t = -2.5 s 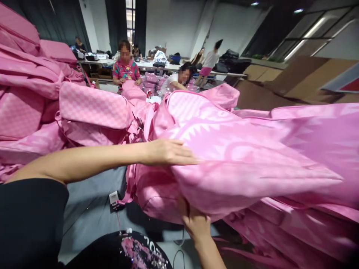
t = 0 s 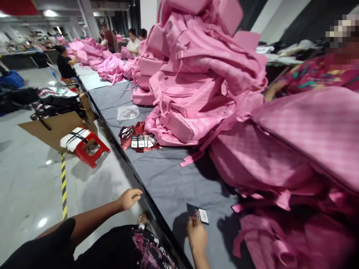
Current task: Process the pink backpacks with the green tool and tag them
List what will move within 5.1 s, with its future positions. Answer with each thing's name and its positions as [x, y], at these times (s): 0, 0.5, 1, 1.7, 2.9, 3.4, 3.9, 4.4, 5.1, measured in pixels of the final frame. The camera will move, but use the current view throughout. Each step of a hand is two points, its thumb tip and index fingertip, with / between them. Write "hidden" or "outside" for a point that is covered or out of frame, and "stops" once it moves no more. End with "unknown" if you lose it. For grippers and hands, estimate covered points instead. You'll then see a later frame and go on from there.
black and white hang tag: [199, 214] [168, 166] hidden hidden hidden hidden hidden hidden hidden
green pen-shaped tool: hidden hidden hidden [122, 109] hidden hidden [142, 74] hidden hidden
pink backpack with padded mesh back: hidden hidden hidden [179, 5] [179, 5] [179, 5] [179, 5] [179, 5] [162, 12]
left hand: [140, 197]/[144, 194] [118, 199]/[123, 195] [74, 168]/[78, 167] [88, 124]/[90, 125] [114, 93]/[116, 95] [126, 76]/[129, 77] [149, 47]/[148, 35] [152, 56]/[153, 47] [144, 55]/[146, 52]
right hand: [189, 217]/[188, 219] [158, 161]/[156, 164] [134, 133]/[136, 135] [120, 110]/[124, 109] unknown

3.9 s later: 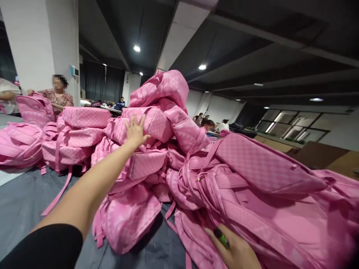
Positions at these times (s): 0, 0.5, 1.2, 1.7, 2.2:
pink backpack with padded mesh back: [160, 88] [157, 91] [184, 101] outside outside
left hand: [147, 137]/[141, 118] [137, 144]/[137, 132] [134, 151]/[131, 142] outside outside
right hand: [211, 218]/[214, 223] [175, 100]/[176, 88] [194, 136]/[188, 112] unknown

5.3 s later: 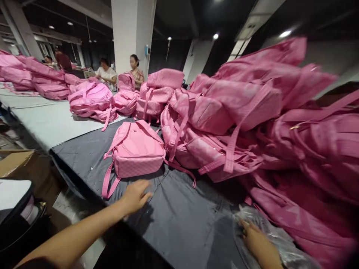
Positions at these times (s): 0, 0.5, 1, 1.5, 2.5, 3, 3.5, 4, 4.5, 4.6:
green pen-shaped tool: hidden [198, 229] [179, 246] [157, 267] outside outside outside outside outside outside
pink backpack with padded mesh back: [137, 148] [139, 190] [134, 208] [108, 212] [163, 233] [172, 249] outside [177, 247] [176, 232] [177, 233]
left hand: [149, 195]/[147, 190] [131, 222]/[147, 204] unknown

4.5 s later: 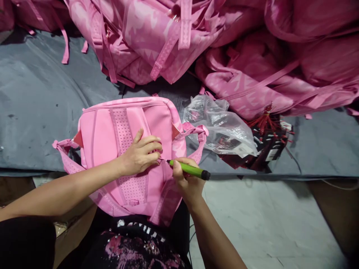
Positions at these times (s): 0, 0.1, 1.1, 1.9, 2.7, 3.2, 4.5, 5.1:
green pen-shaped tool: [189, 169] [190, 169] [190, 163] [190, 159] outside [210, 217] [200, 177] [225, 155]
pink backpack with padded mesh back: [129, 155] [130, 156] [131, 149] [138, 166] [172, 237] [179, 230] [176, 197] [171, 185]
left hand: [160, 160]/[157, 158] [159, 158]/[158, 158] [157, 154]/[159, 157] [158, 153]/[160, 154] [199, 225]/[177, 194] [177, 163]/[206, 135] [168, 151]/[184, 127] [161, 144]/[175, 117]
right hand: [174, 162]/[173, 161] [174, 162]/[173, 160] [175, 156]/[174, 157] [174, 154]/[173, 156] [222, 233]/[250, 236] [191, 203]/[196, 202] [188, 172]/[183, 162] [197, 152]/[207, 138]

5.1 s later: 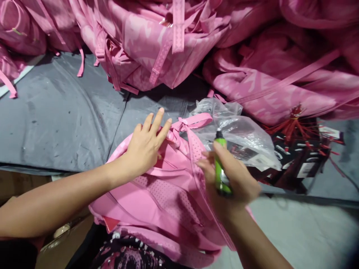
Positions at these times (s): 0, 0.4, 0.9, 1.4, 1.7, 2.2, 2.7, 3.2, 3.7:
green pen-shaped tool: [222, 164] [186, 137] [190, 137] [188, 140] [178, 144] [163, 142] [144, 134] [154, 136] [158, 137]
pink backpack with padded mesh back: [163, 194] [167, 200] [171, 196] [175, 196] [172, 202] [161, 205] [156, 201] [153, 196] [147, 195]
left hand: [156, 150]/[169, 121] [154, 151]/[167, 121] [148, 148]/[157, 119] [147, 151]/[151, 119] [140, 158]/[140, 128] [124, 159]/[125, 131] [120, 165]/[111, 131] [115, 160]/[113, 131] [117, 158]/[115, 131]
right hand: [191, 160]/[200, 144] [167, 156]/[177, 133] [170, 156]/[181, 136] [170, 156]/[179, 138] [167, 164]/[169, 141] [150, 163]/[154, 139] [134, 156]/[137, 132] [143, 158]/[145, 133] [150, 165]/[149, 135]

